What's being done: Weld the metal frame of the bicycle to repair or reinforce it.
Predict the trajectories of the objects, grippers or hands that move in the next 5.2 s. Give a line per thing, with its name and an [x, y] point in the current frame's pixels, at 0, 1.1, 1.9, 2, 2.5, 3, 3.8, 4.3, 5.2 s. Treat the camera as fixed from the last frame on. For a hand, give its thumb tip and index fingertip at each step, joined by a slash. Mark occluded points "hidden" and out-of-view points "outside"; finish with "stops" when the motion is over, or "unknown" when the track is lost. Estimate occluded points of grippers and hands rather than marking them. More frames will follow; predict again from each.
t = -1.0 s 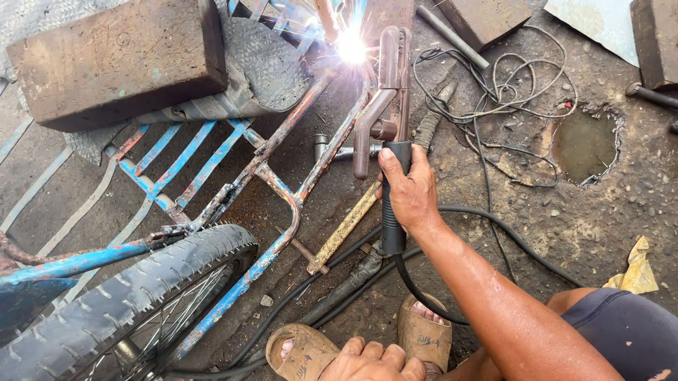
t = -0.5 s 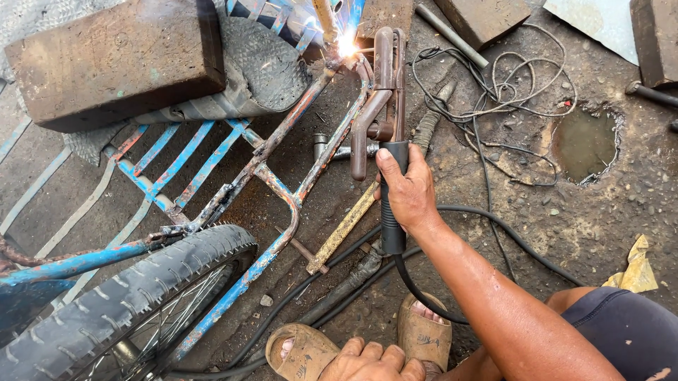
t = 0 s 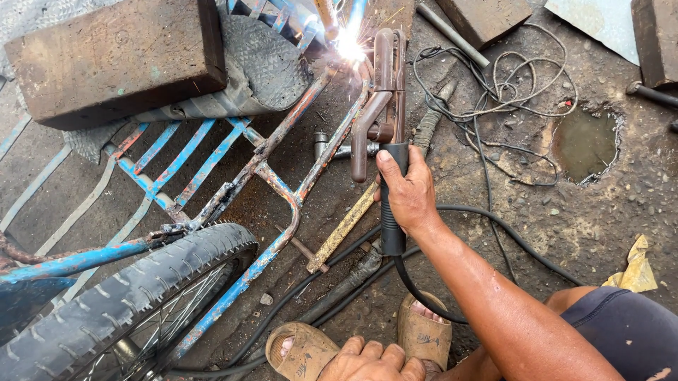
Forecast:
left hand: [413, 380]/[410, 364] [422, 380]/[416, 368] [420, 373]/[411, 373] [421, 378]/[414, 370] [416, 368]/[407, 374] outside/[412, 370] [411, 369]/[396, 374] [412, 368]/[397, 375] [411, 375]/[399, 379]

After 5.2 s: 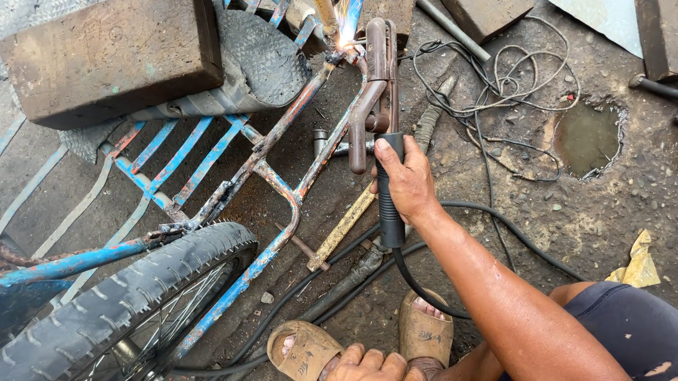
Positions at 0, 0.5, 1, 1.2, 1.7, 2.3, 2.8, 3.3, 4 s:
welding electrode holder with black handle: [389, 138] [389, 137] [397, 132] [396, 135] [391, 135] [391, 134] [390, 136] [385, 134] [409, 123]
left hand: [414, 372]/[402, 376] [415, 374]/[406, 377] outside/[404, 377] outside/[403, 379] outside/[404, 378] [411, 377]/[403, 377] [414, 373]/[403, 379] outside outside/[412, 376]
right hand: [380, 143]/[384, 151] [379, 143]/[384, 153] [390, 137]/[392, 145] [387, 141]/[389, 148] [381, 140]/[385, 148] [381, 139]/[385, 146] [382, 141]/[385, 149] [377, 139]/[380, 147] [393, 140]/[404, 135]

